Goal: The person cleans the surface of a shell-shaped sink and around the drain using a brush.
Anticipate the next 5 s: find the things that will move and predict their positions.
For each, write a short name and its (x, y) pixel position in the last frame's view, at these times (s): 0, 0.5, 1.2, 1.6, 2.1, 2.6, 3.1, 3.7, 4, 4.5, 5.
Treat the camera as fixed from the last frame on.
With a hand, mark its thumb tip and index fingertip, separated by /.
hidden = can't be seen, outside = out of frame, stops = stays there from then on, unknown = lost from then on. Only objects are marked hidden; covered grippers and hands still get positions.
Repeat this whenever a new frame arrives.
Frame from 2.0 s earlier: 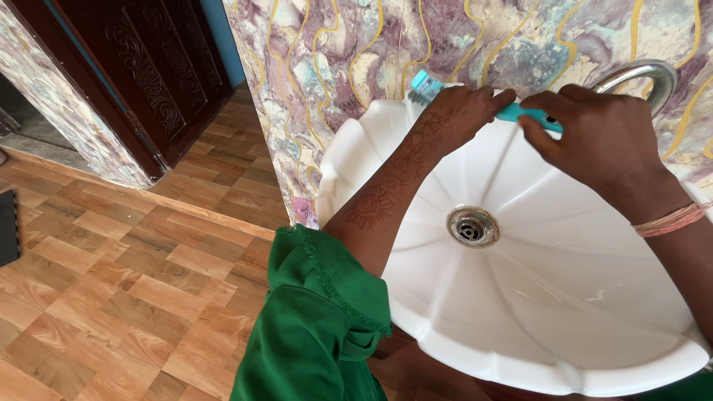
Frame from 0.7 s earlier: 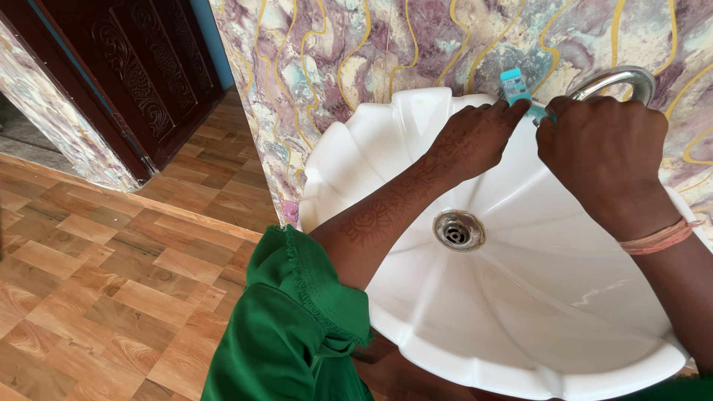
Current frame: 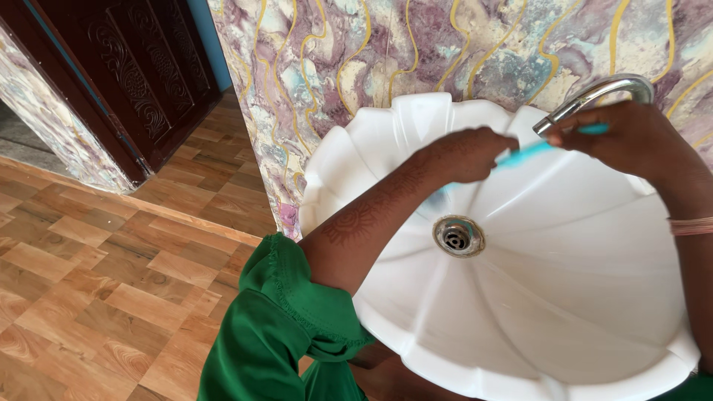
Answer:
turquoise scrub brush: (510, 163) (482, 206) (497, 223) (495, 236) (501, 247) (478, 217) (477, 210) (475, 213) (473, 212) (476, 192) (473, 186)
left hand: (492, 170)/(514, 154) (509, 185)/(506, 180) (515, 192)/(511, 188) (516, 191)/(513, 187) (507, 198)/(513, 188) (509, 202)/(510, 192) (505, 210)/(509, 190) (505, 208)/(501, 193) (513, 210)/(504, 195) (518, 194)/(510, 178) (517, 193)/(509, 178)
right hand: (556, 143)/(558, 133) (540, 183)/(532, 171) (546, 200)/(537, 190) (544, 207)/(532, 197) (548, 214)/(534, 205) (545, 198)/(529, 191) (534, 196)/(526, 190) (530, 197)/(520, 191) (532, 195)/(520, 186) (537, 180)/(532, 168) (527, 182)/(523, 171)

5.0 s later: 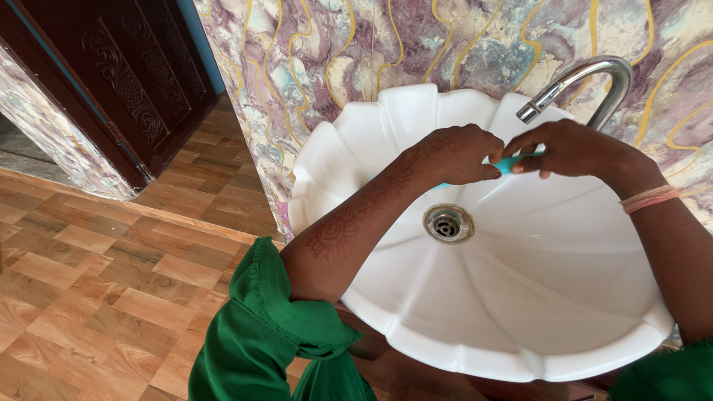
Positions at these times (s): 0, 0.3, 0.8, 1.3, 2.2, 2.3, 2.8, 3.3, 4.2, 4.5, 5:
turquoise scrub brush: (457, 176) (437, 168) (492, 192) (502, 175) (516, 172) (517, 169) (516, 153) (488, 128) (499, 144) (480, 160) (473, 186)
left hand: (497, 181)/(489, 166) (486, 178)/(484, 161) (489, 215)/(490, 186) (499, 198)/(495, 169) (498, 199)/(486, 178) (498, 200)/(487, 178) (499, 198)/(490, 174) (501, 179)/(509, 146) (492, 158)/(516, 137) (489, 173)/(487, 160) (467, 198)/(476, 176)
right hand: (508, 169)/(505, 159) (497, 172)/(498, 165) (521, 190)/(520, 181) (543, 164)/(541, 157) (584, 159)/(573, 144) (585, 158)/(573, 142) (583, 146)/(570, 134) (552, 135)/(548, 121) (534, 130)/(513, 135) (499, 194)/(472, 185) (497, 201)/(466, 198)

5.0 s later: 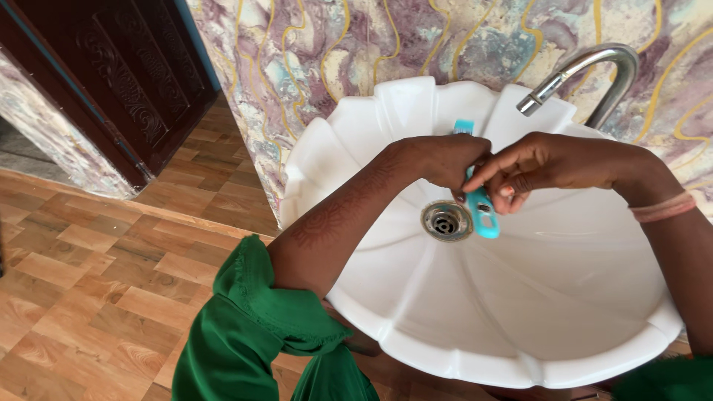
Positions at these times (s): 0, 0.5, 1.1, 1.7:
turquoise scrub brush: (474, 182) (484, 186) (488, 187) (495, 213)
left hand: (468, 194)/(477, 172) (466, 203)/(485, 175) (474, 214)/(492, 181) (470, 174)/(477, 171)
right hand: (498, 198)/(466, 195) (502, 206)/(467, 190) (480, 228)/(456, 212) (454, 241)/(442, 227)

